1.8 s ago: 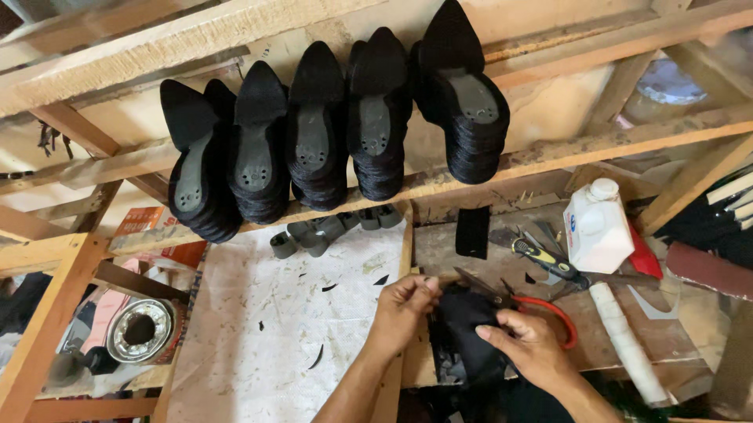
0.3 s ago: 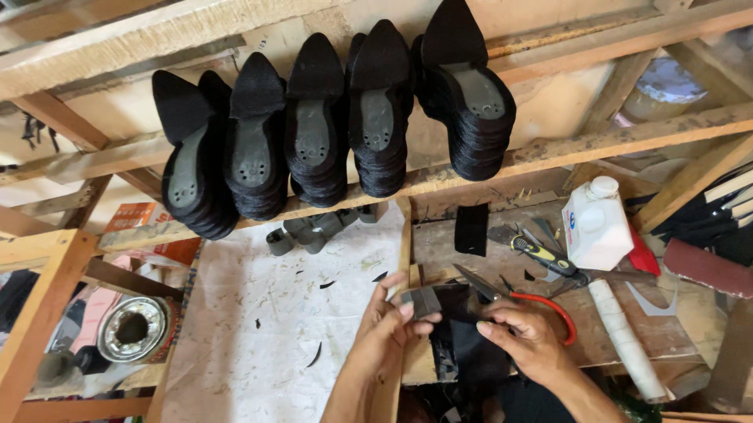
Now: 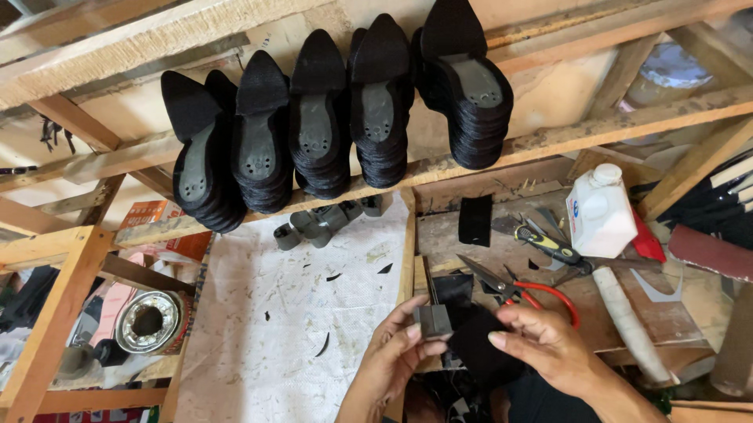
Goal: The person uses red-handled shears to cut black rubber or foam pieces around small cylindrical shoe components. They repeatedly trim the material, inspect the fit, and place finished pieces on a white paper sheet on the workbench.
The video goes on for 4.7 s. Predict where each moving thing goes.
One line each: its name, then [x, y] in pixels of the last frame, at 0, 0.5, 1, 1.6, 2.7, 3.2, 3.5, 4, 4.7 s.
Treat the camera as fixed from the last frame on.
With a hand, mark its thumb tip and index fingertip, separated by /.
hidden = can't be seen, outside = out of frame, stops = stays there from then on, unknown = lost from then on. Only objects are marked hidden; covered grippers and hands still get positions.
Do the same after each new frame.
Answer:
small grey heel block: [432, 321] [456, 361] [459, 367] [453, 362] [451, 382] [456, 400] [458, 407] [458, 409] [452, 392]
long black fabric strip: [485, 343] [510, 395] [507, 395] [500, 389] [501, 412] outside outside outside outside
left hand: [417, 325]/[427, 298] [444, 377]/[451, 333] [450, 386]/[455, 339] [448, 385]/[451, 339] [466, 395]/[456, 355] [466, 418]/[464, 373] outside/[461, 370] outside/[467, 379] outside/[448, 361]
right hand: [498, 341]/[496, 331] [491, 373]/[492, 369] [486, 370]/[489, 365] [478, 365]/[484, 360] [484, 398]/[489, 375] [496, 399]/[495, 383] [490, 404]/[490, 388] [493, 412]/[493, 393] [495, 421]/[495, 397]

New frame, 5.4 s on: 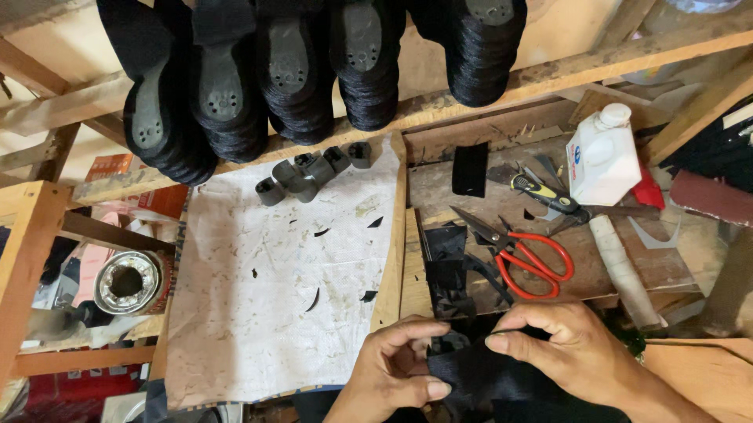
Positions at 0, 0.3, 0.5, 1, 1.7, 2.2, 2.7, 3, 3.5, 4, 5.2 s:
small grey heel block: [451, 358] [454, 368] [453, 356] [456, 341] [455, 379] [452, 353] [443, 350] [446, 364] [454, 379] [455, 369] [431, 261]
long black fabric strip: [494, 376] [498, 384] [491, 374] [496, 375] [497, 395] [490, 378] [488, 373] [492, 389] [494, 402] [491, 406] [533, 246]
left hand: [439, 391]/[444, 334] [439, 393]/[449, 342] [441, 375]/[450, 325] [462, 369]/[449, 314] [446, 405]/[441, 353] [441, 376]/[432, 315] [451, 370]/[438, 325] [450, 388]/[441, 342] [450, 407]/[448, 329] [470, 402]/[457, 335] [438, 257]/[428, 240]
right hand: [494, 344]/[494, 333] [483, 347]/[483, 339] [482, 340]/[482, 331] [476, 353]/[481, 342] [489, 363]/[489, 352] [483, 352]/[480, 343] [487, 372]/[494, 359] [496, 373]/[504, 365] [479, 378]/[484, 370] [475, 377]/[483, 362] [515, 276]/[515, 263]

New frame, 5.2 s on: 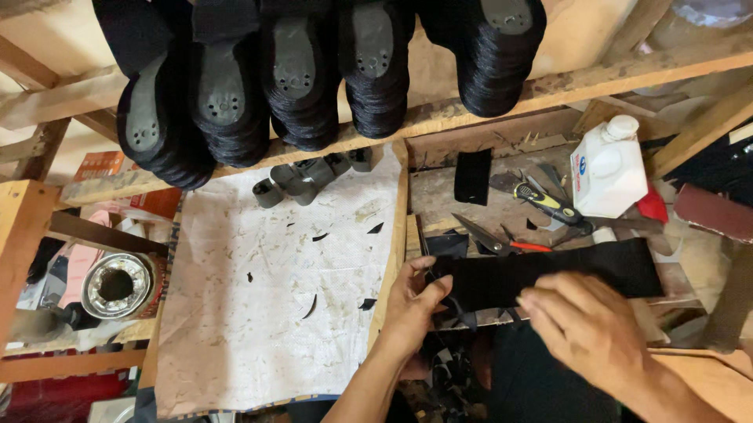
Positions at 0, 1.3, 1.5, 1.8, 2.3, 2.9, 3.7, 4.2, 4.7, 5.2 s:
red-handled shears: [508, 247] [545, 347] [528, 384] [528, 394] [521, 389] [520, 386] [516, 382] [513, 381] stops
small grey heel block: [439, 283] [449, 278] [451, 280] [467, 295] [476, 311] [469, 307] [470, 310] [469, 312] [467, 309] [463, 308]
long black fabric strip: [547, 273] [557, 256] [554, 253] [570, 263] [575, 277] [571, 273] [569, 273] stops
left hand: [447, 281]/[435, 260] [453, 283]/[440, 252] [452, 287]/[440, 252] [468, 306]/[452, 264] [482, 324]/[465, 276] [475, 319]/[459, 274] [474, 325]/[463, 274] [475, 325]/[464, 276] [472, 324]/[462, 275] [467, 321]/[455, 274]
right hand: [531, 307]/[531, 294] [577, 372]/[563, 352] [556, 395]/[544, 383] [541, 410]/[533, 401] [533, 409]/[527, 405] [532, 405]/[526, 409] [537, 406]/[522, 409] [535, 408]/[524, 408] [523, 404]/[514, 408] [530, 407]/[517, 405]

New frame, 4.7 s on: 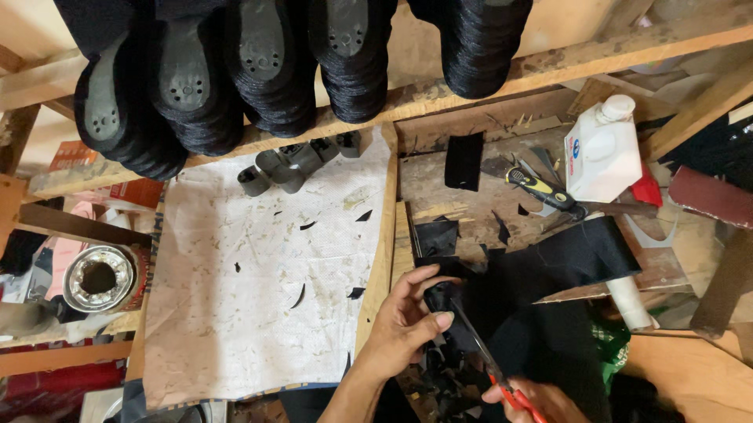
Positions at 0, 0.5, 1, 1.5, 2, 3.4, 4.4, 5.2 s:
red-handled shears: [495, 368] [493, 369] [489, 366] [482, 367] [475, 367] [456, 218] stops
small grey heel block: [442, 304] [438, 303] [448, 315] [438, 315] [424, 318] [414, 341] [434, 346] [440, 358]
long black fabric strip: [544, 266] [542, 267] [548, 271] [543, 271] [532, 274] [529, 288] stops
left hand: [447, 319]/[438, 268] [442, 317]/[432, 267] [452, 331]/[441, 275] [441, 333]/[432, 277] [426, 338]/[420, 281] [413, 360]/[402, 306] [437, 370]/[427, 326] [454, 387]/[436, 323]
right hand: [505, 393]/[497, 397] [512, 397]/[500, 395] [505, 398]/[491, 390] [494, 398]/[482, 393] [493, 397]/[483, 398] [466, 255]/[476, 239] [451, 359]/[459, 354] [457, 363]/[454, 339]

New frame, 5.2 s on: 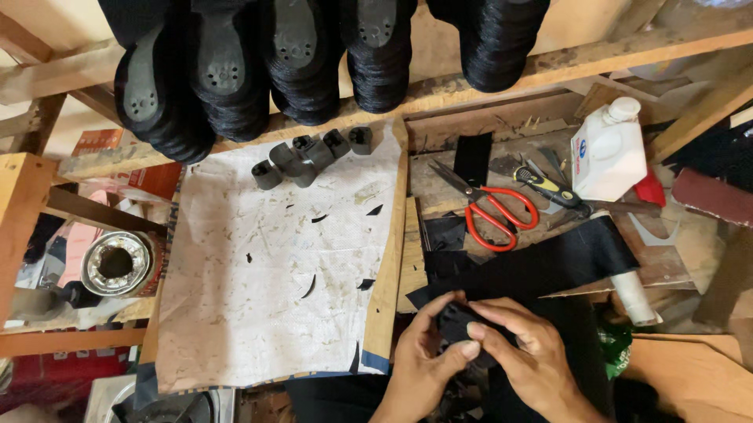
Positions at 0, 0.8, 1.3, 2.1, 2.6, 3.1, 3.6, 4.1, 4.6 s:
red-handled shears: [481, 200] [487, 211] [496, 317] [511, 320] [498, 334] [511, 339] [492, 342] [494, 346] [496, 346]
small grey heel block: [459, 325] [436, 325] [415, 294] [423, 297] [430, 306] [431, 312] [429, 316] [426, 312] [413, 305]
left hand: [474, 349]/[455, 294] [450, 344]/[436, 301] [434, 304]/[420, 273] [439, 314]/[416, 261] [461, 321]/[425, 282] [461, 334]/[425, 288] [451, 336]/[423, 289] [445, 327]/[425, 289] [432, 320]/[415, 289]
right hand: [475, 330]/[471, 309] [498, 239]/[501, 212] [488, 355]/[501, 308] [492, 356]/[511, 312] [488, 375]/[504, 321] [494, 374]/[513, 327] [486, 380]/[497, 332] [485, 380]/[493, 344] [490, 386]/[504, 334]

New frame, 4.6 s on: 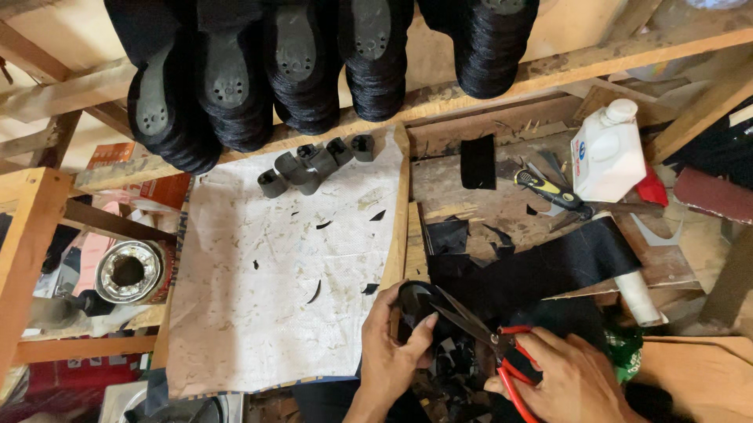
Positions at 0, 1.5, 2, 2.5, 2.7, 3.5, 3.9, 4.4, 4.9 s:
small grey heel block: [415, 305] [414, 297] [434, 320] [435, 320] [429, 320] [419, 323] stops
left hand: [433, 319]/[416, 289] [426, 310]/[407, 283] [449, 334]/[427, 295] [448, 339]/[428, 295] [444, 338]/[431, 295] [431, 336]/[425, 300] stops
right hand: [494, 385]/[507, 333] [494, 383]/[503, 330] [488, 380]/[502, 331] [499, 382]/[510, 336] [503, 383]/[514, 345] [504, 393]/[514, 357] [500, 391]/[502, 349] [502, 390]/[511, 358] [504, 395]/[505, 354]

